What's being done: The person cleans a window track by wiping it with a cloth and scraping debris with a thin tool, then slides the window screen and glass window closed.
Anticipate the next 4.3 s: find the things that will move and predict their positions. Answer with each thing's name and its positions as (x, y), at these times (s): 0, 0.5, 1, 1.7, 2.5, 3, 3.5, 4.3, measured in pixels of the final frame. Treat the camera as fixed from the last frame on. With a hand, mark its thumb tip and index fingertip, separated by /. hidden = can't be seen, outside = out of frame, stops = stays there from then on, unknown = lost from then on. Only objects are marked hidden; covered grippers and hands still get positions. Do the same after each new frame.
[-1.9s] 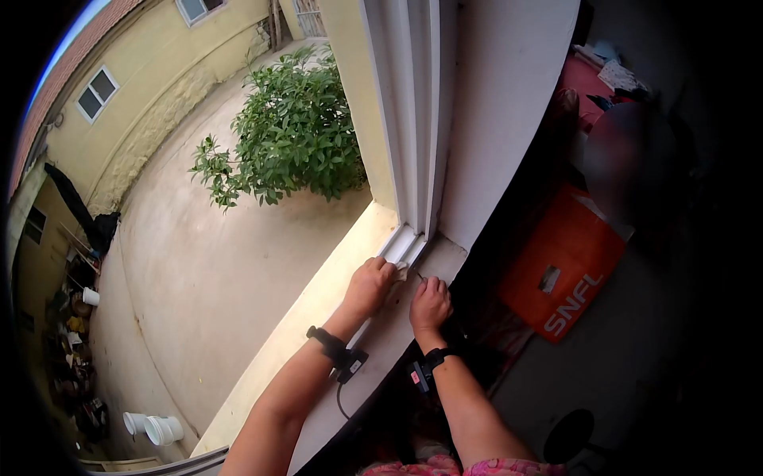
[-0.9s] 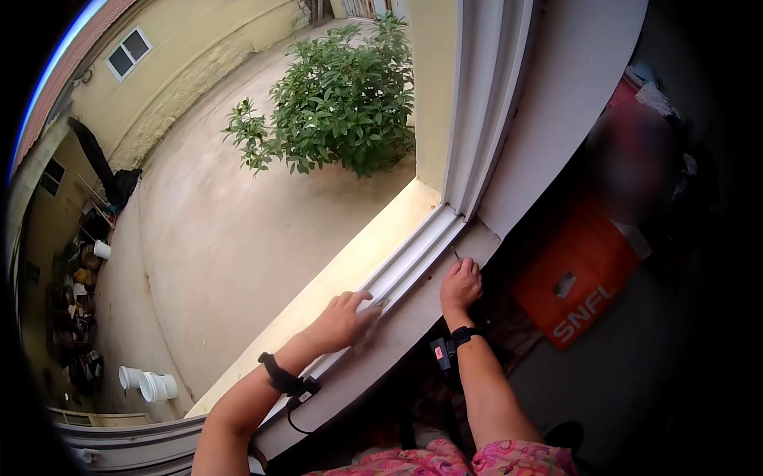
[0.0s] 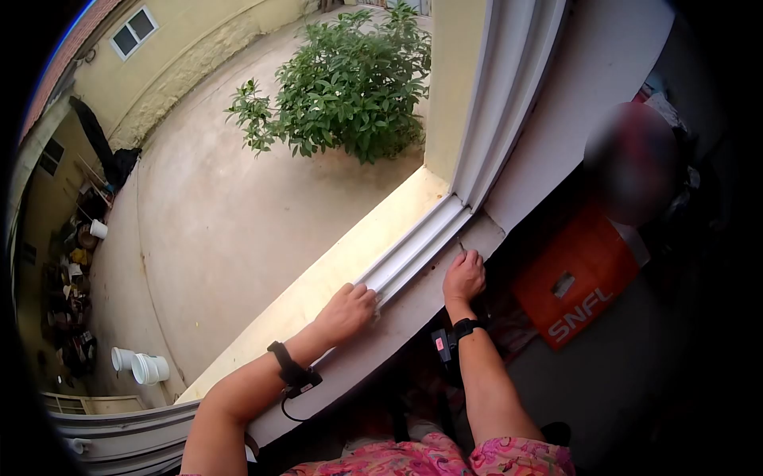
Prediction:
small crumpled dirty cloth: (377, 309) (327, 358) (322, 377) (388, 293) (358, 319) (381, 297) (361, 362) (312, 364)
left hand: (366, 315)/(369, 308) (316, 358)/(328, 347) (317, 374)/(326, 363) (378, 303)/(380, 297) (344, 332)/(353, 320) (370, 314)/(370, 306) (355, 357)/(362, 346) (300, 369)/(308, 359)

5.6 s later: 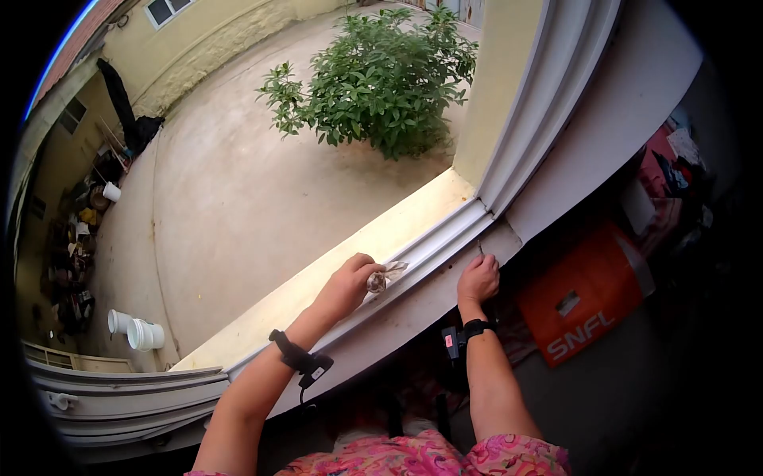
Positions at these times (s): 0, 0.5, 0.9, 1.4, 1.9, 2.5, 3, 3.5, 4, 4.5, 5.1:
small crumpled dirty cloth: (383, 277) (407, 289) (359, 321) (361, 312) (360, 325) (332, 372) (301, 354) (347, 325) (344, 299) (406, 288) (350, 333)
left hand: (370, 281)/(382, 270) (393, 293)/(397, 286) (347, 327)/(357, 315) (343, 325)/(355, 312) (346, 327)/(342, 324) (323, 368)/(337, 357) (291, 353)/(297, 347) (339, 325)/(340, 319) (334, 300)/(338, 292) (398, 284)/(405, 280) (338, 338)/(340, 329)

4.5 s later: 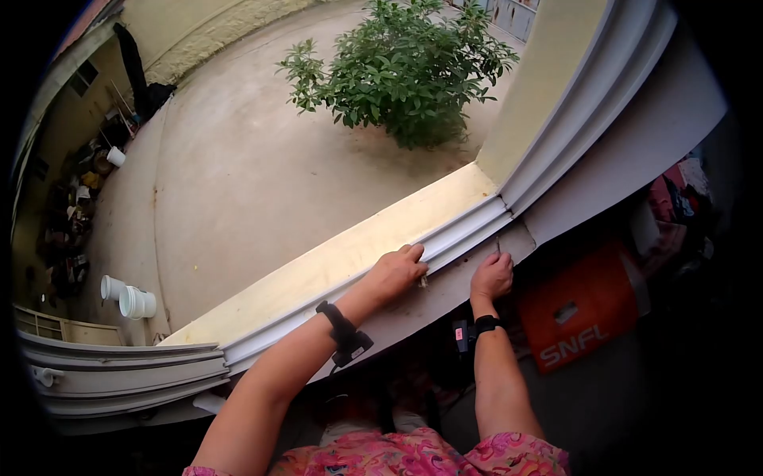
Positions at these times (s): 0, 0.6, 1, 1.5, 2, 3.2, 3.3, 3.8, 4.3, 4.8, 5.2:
small crumpled dirty cloth: (423, 277) (360, 319) (281, 348) (267, 351) (309, 330) (433, 264) (432, 266) (447, 259) (452, 257) (437, 267) (424, 275)
left hand: (415, 272)/(422, 269) (347, 323)/(350, 314) (274, 354)/(280, 342) (263, 358)/(261, 352) (307, 340)/(306, 340) (421, 277)/(424, 271) (420, 274)/(426, 265) (426, 266)/(446, 254) (431, 266)/(454, 256) (425, 272)/(431, 262) (420, 276)/(427, 266)

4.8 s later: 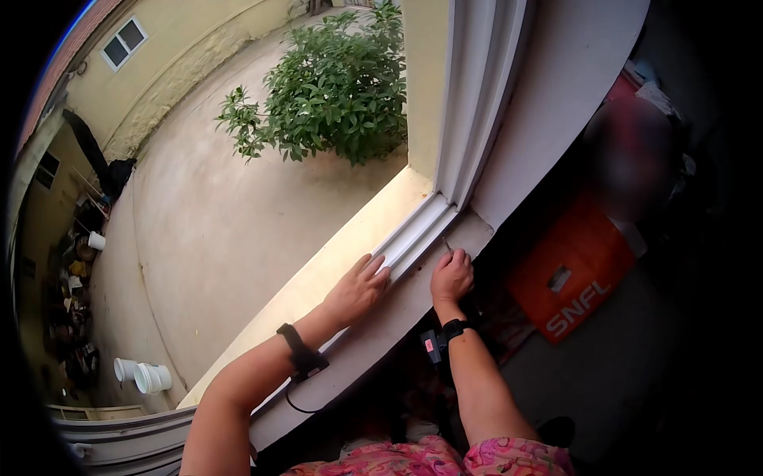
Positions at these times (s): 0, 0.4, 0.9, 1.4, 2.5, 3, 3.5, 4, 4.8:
small crumpled dirty cloth: (384, 285) (374, 296) (372, 336) (365, 284) (384, 277) (388, 279) (381, 286) (374, 293) (360, 302)
left hand: (375, 293)/(380, 281) (369, 299)/(374, 287) (358, 344)/(371, 334) (353, 295)/(364, 280) (374, 287)/(380, 276) (375, 290)/(380, 280) (363, 311)/(362, 306) (363, 299)/(370, 289) (354, 315)/(353, 310)

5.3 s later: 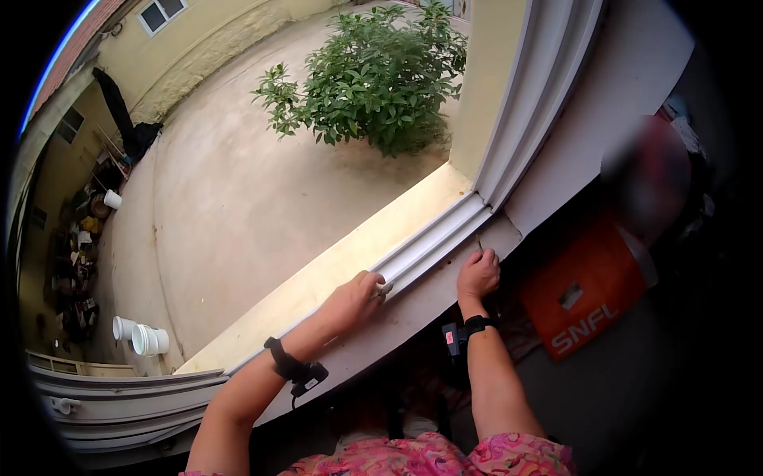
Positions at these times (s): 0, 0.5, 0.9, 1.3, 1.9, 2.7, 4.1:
small crumpled dirty cloth: (381, 290) (402, 280) (359, 311) (300, 350) (242, 382) hidden (335, 307)
left hand: (381, 297)/(383, 288) (388, 292)/(394, 286) (348, 327)/(355, 315) (294, 365)/(298, 356) (240, 391)/(240, 383) (279, 377)/(280, 377) (333, 324)/(335, 317)

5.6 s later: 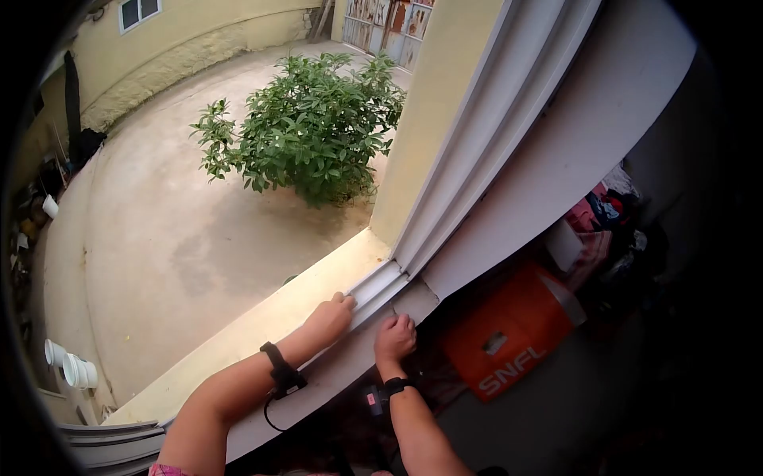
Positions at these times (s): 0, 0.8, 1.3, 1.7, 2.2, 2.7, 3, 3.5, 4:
small crumpled dirty cloth: (352, 299) (187, 438) outside outside outside outside outside outside hidden
thin metal scraping tool: (395, 313) (397, 323) (249, 423) (231, 456) outside outside outside (202, 475) (203, 454)
left hand: (342, 318)/(340, 318) (185, 450)/(187, 443) outside outside outside outside outside outside unknown
right hand: (397, 317)/(398, 321) (392, 330)/(398, 335) (248, 433)/(262, 431) outside outside outside outside outside (211, 463)/(218, 458)

